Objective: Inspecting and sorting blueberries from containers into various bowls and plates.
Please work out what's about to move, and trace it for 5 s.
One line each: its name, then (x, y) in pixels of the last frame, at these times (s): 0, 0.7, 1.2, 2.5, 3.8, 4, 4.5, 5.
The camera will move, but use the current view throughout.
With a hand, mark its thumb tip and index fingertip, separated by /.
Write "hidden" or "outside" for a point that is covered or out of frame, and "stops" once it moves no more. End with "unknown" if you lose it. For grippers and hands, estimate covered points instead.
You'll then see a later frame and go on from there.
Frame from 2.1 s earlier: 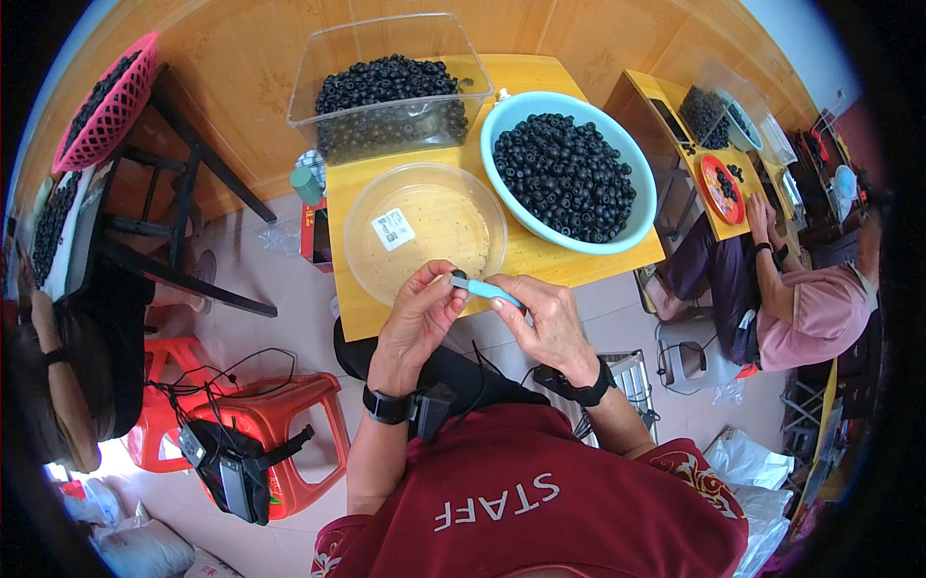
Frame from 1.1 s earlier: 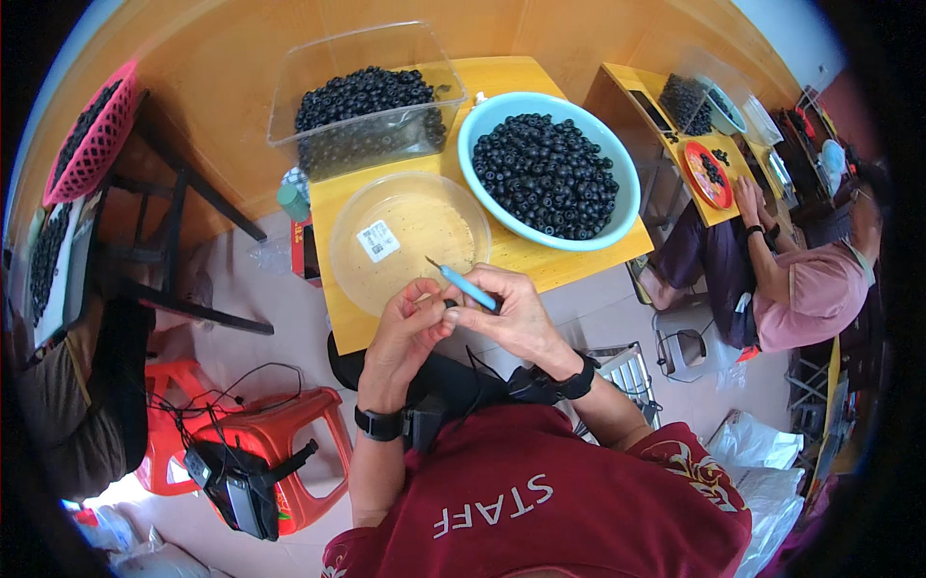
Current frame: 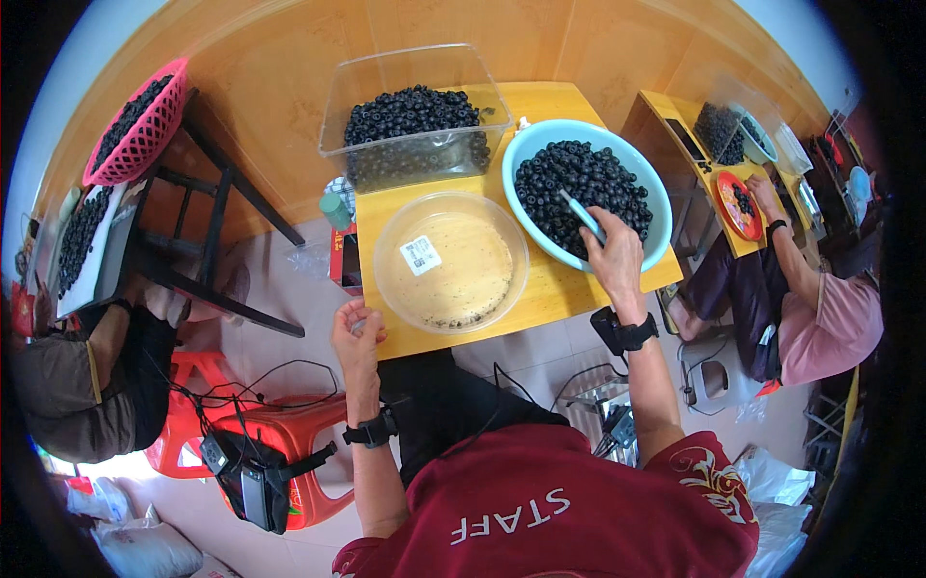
small light-blue knife: (582, 215) (571, 211) (634, 219) (642, 249) (488, 73) (491, 67) (484, 47) (478, 12)
round clear plastic bowl: (450, 262) (440, 263) (466, 147) (418, 205) (456, 289) stops
clear rectangular bin of blueberries: (414, 121) (414, 121) (414, 121) (414, 121) (417, 115) (421, 115) (414, 114) (398, 107)
left hand: (376, 309)/(363, 301) (386, 313)/(369, 291) (416, 223)/(383, 192) (369, 265)/(347, 247) (339, 125)/(333, 141) (340, 149)/(343, 145) (329, 167)/(333, 154) (346, 198)/(328, 170)
right hand: (589, 228)/(593, 211) (585, 230)/(590, 227) (628, 233)/(633, 222) (636, 255)/(637, 247) (482, 92)/(499, 90) (488, 93)/(505, 93) (483, 78)/(488, 77) (477, 41)/(477, 33)

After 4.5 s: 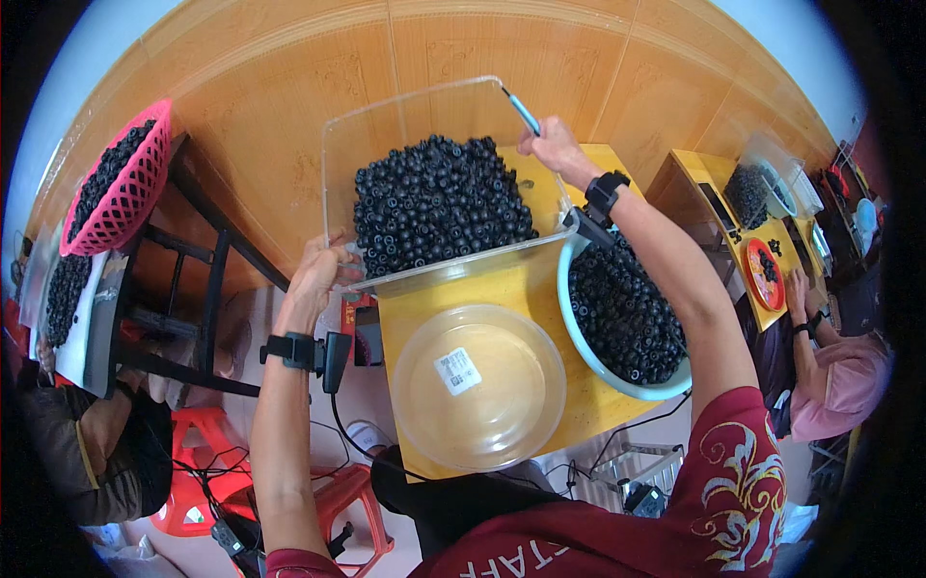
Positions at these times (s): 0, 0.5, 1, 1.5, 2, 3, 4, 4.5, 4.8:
small light-blue knife: (522, 111) (530, 76) (540, 76) (556, 83) (568, 98) (610, 104) (620, 135) (625, 139) (627, 140)
clear rectangular bin of blueberries: (441, 194) (429, 198) (435, 206) (438, 210) (438, 222) (449, 241) (452, 239) (455, 251) (456, 253)
left hand: (343, 259)/(346, 236) (368, 308)/(343, 266) (389, 329)/(357, 283) (396, 340)/(362, 294) (411, 349)/(364, 306) (424, 373)/(370, 320) (435, 387)/(379, 332) (433, 388)/(383, 336) (441, 392)/(391, 339)
right hand: (520, 150)/(524, 148) (528, 114)/(526, 103) (534, 108)/(529, 94) (546, 105)/(541, 90) (556, 114)/(557, 105) (595, 116)/(593, 105) (595, 136)/(593, 118) (604, 140)/(605, 123) (608, 141)/(608, 124)

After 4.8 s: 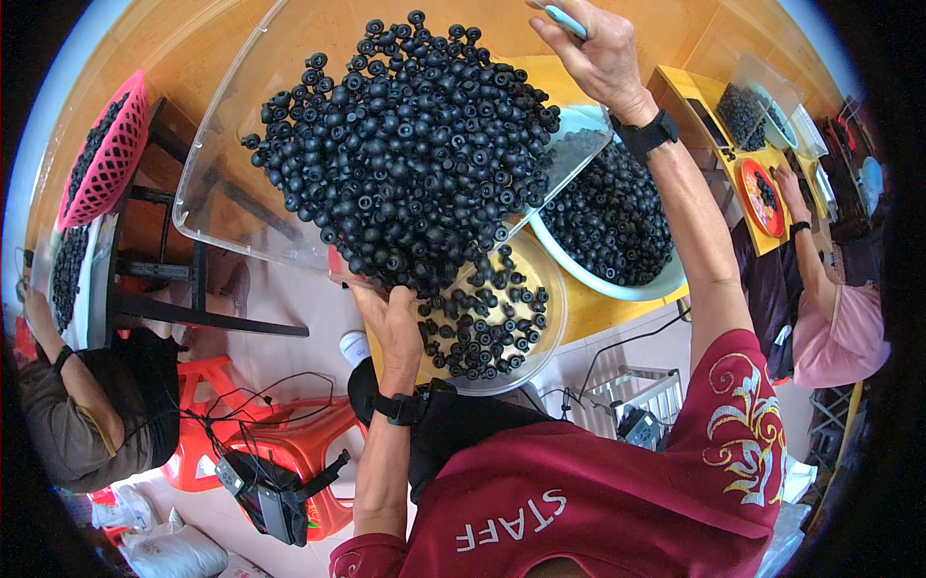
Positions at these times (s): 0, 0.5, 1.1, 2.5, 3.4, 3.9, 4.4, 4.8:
small light-blue knife: (564, 20) (570, 24) (585, 35) (509, 1) (495, 4) (440, 177) (546, 322) (564, 309)
clear rectangular bin of blueberries: (396, 142) (398, 142) (405, 139) (404, 132) (420, 106) stops
left hand: (404, 291)/(354, 242) (412, 297)/(347, 246) (462, 301)/(355, 243) (328, 200)/(345, 192) (287, 159)/(290, 153) (418, 330)/(393, 313) (418, 340)/(399, 316) (417, 344)/(396, 311)
right hand: (543, 23)/(541, 7) (552, 27)/(547, 10) (564, 33)/(562, 16) (501, 23)/(501, 13) (480, 27)/(509, 28) (446, 210)/(442, 177) (541, 340)/(553, 300) (543, 331)/(554, 295)

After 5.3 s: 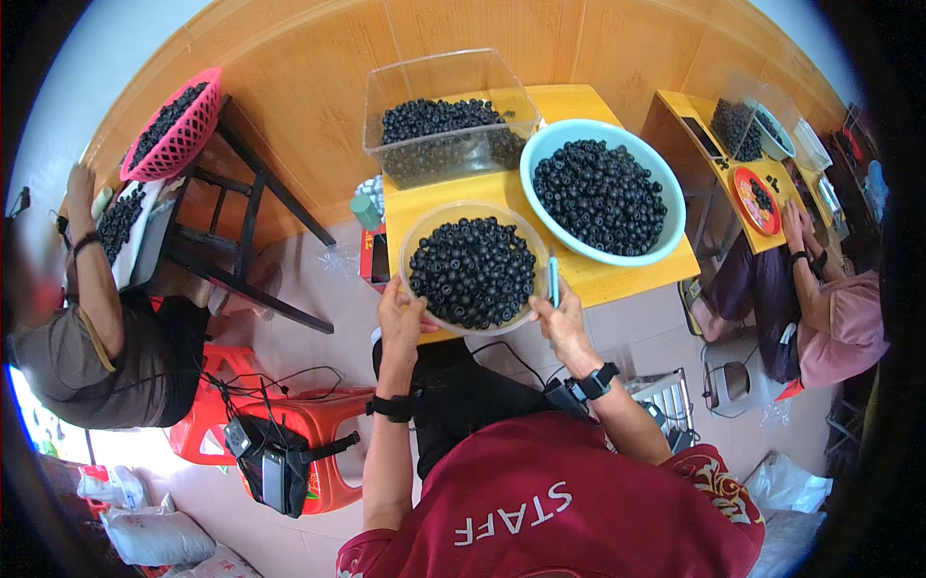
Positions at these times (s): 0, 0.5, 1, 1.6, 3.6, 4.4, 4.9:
small light-blue knife: (553, 280) (549, 289) (577, 307) (516, 303) (495, 330) (532, 300) (504, 335)
single dark blueberry: hidden hidden hidden (465, 303) (477, 320) (469, 327) (490, 360)
left hand: (423, 298)/(402, 270) (419, 305)/(401, 279) (478, 290)/(474, 274) (453, 301)/(456, 291) (464, 323)/(469, 310) (459, 331)/(460, 316) (486, 362)/(483, 337)
right hand: (533, 296)/(540, 275) (527, 304)/(539, 279) (563, 313)/(563, 301) (522, 317)/(516, 289) (514, 341)/(504, 319) (528, 312)/(523, 287) (492, 364)/(486, 360)

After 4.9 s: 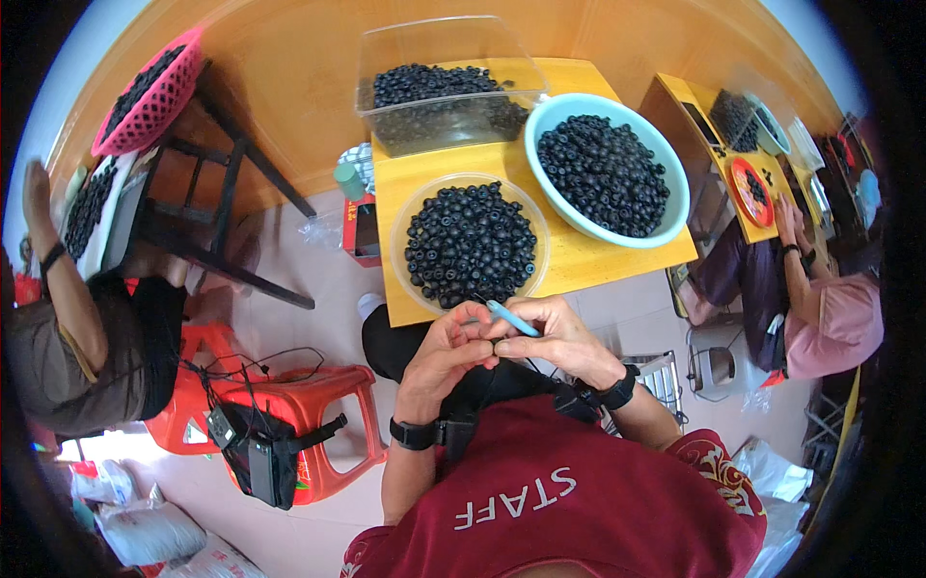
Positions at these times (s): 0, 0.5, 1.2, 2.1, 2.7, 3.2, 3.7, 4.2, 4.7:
small light-blue knife: (511, 318) (542, 306) (577, 251) (559, 248) (509, 299) (510, 299) (704, 194) (647, 162) (516, 248)
single dark blueberry: hidden hidden hidden (470, 278) (481, 283) (488, 294) (465, 304) (460, 311) (455, 317)
left hand: (489, 346)/(485, 318) (505, 336)/(500, 320) (487, 243)/(474, 233) (461, 284)/(462, 265) (472, 291)/(473, 272) (475, 295)/(478, 283) (457, 309)/(461, 286) (452, 308)/(460, 292) (443, 311)/(447, 301)
right hand: (499, 349)/(491, 344) (530, 329)/(525, 313) (582, 265)/(579, 253) (563, 264)/(559, 252) (520, 310)/(512, 296) (527, 311)/(520, 296) (713, 179)/(701, 172) (657, 164)/(628, 152) (527, 266)/(506, 252)

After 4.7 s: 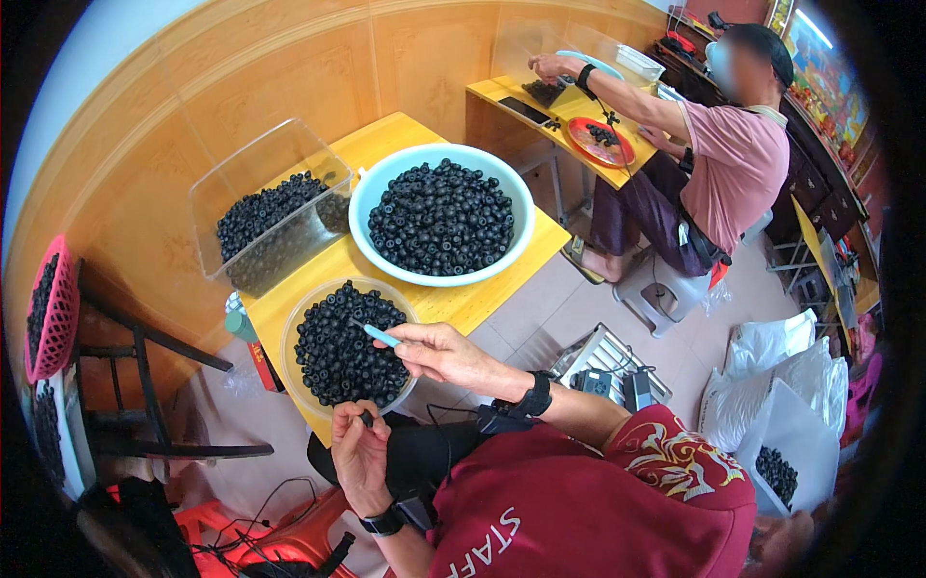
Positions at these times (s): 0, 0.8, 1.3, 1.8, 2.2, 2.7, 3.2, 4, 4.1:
small light-blue knife: (382, 337) (373, 345) (494, 191) (489, 147) (405, 319) (395, 334) (398, 335) (401, 401) (401, 401)
single dark blueberry: (366, 418) (364, 416) (360, 411) (355, 413) (355, 416) (361, 415) (362, 411) (380, 398) (380, 399)
left hand: (353, 418)/(353, 407) (355, 419)/(353, 403) (351, 414)/(349, 398) (348, 417)/(344, 403) (346, 421)/(343, 405) (351, 420)/(348, 403) (355, 418)/(351, 401) (376, 410)/(370, 390) (376, 411)/(370, 391)
right hand: (397, 348)/(377, 344) (388, 358)/(369, 346) (491, 184)/(483, 170) (491, 138)/(471, 125) (412, 331)/(388, 315) (408, 352)/(385, 338) (411, 352)/(389, 340) (428, 405)/(406, 392) (428, 404)/(407, 391)

